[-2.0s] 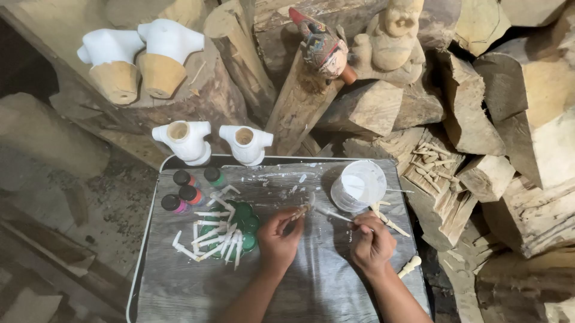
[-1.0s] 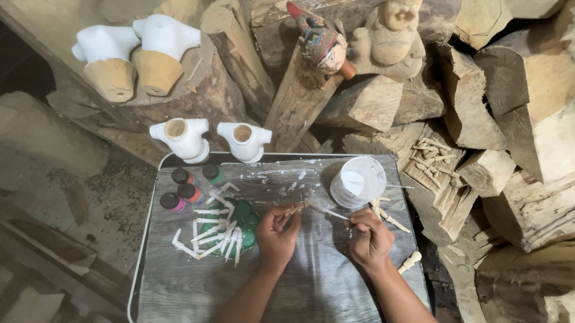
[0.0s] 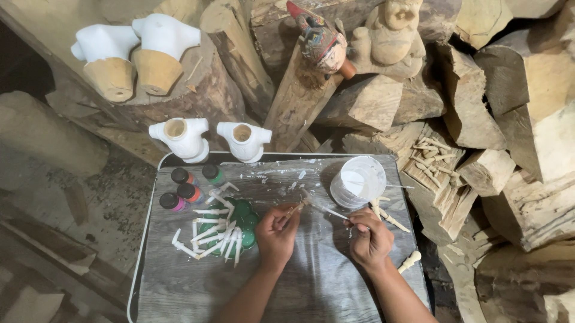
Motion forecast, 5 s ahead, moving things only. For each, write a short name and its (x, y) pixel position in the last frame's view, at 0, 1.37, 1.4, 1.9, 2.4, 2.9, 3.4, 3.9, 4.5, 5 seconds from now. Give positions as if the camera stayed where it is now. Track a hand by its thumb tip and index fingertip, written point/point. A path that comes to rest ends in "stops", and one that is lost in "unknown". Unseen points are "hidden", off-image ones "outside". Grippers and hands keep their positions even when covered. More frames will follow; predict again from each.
thin white paintbrush: (339, 214) (348, 210) (346, 211) (349, 209) (344, 214) (351, 212) (354, 213) (351, 212) (382, 195) (371, 198)
right hand: (362, 227)/(353, 222) (375, 221)/(367, 217) (376, 222)/(368, 219) (377, 218)/(369, 214) (369, 226)/(361, 220) (384, 227)/(376, 222) (388, 222)/(380, 220) (382, 220)/(373, 219) (423, 222)/(417, 218) (380, 194)/(373, 195)

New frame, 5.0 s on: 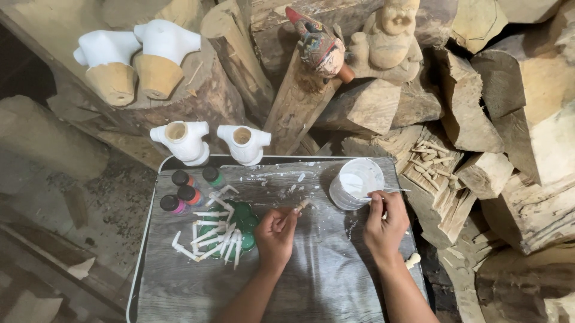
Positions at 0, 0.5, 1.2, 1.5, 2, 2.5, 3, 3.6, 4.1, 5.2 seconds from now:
thin white paintbrush: (369, 199) (381, 194) (380, 194) (381, 207) (349, 212) (349, 210) (352, 210) (351, 209) (347, 209) (341, 214)
right hand: (378, 196)/(371, 196) (404, 210)/(397, 205) (407, 215)/(401, 207) (429, 230)/(420, 224) (383, 223)/(376, 221) (384, 216)/(375, 213) (387, 218)/(378, 215) (385, 216)/(375, 214) (377, 219)/(369, 214) (365, 225)/(356, 218)

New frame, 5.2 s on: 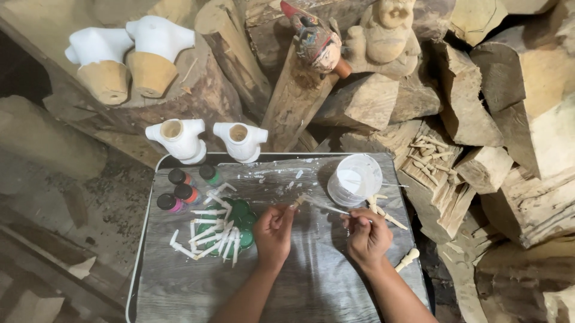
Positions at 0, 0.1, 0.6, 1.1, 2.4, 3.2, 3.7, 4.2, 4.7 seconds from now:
right hand: (363, 223)/(354, 215) (367, 221)/(358, 217) (362, 222)/(354, 216) (369, 224)/(360, 218) (371, 218)/(361, 214) stops

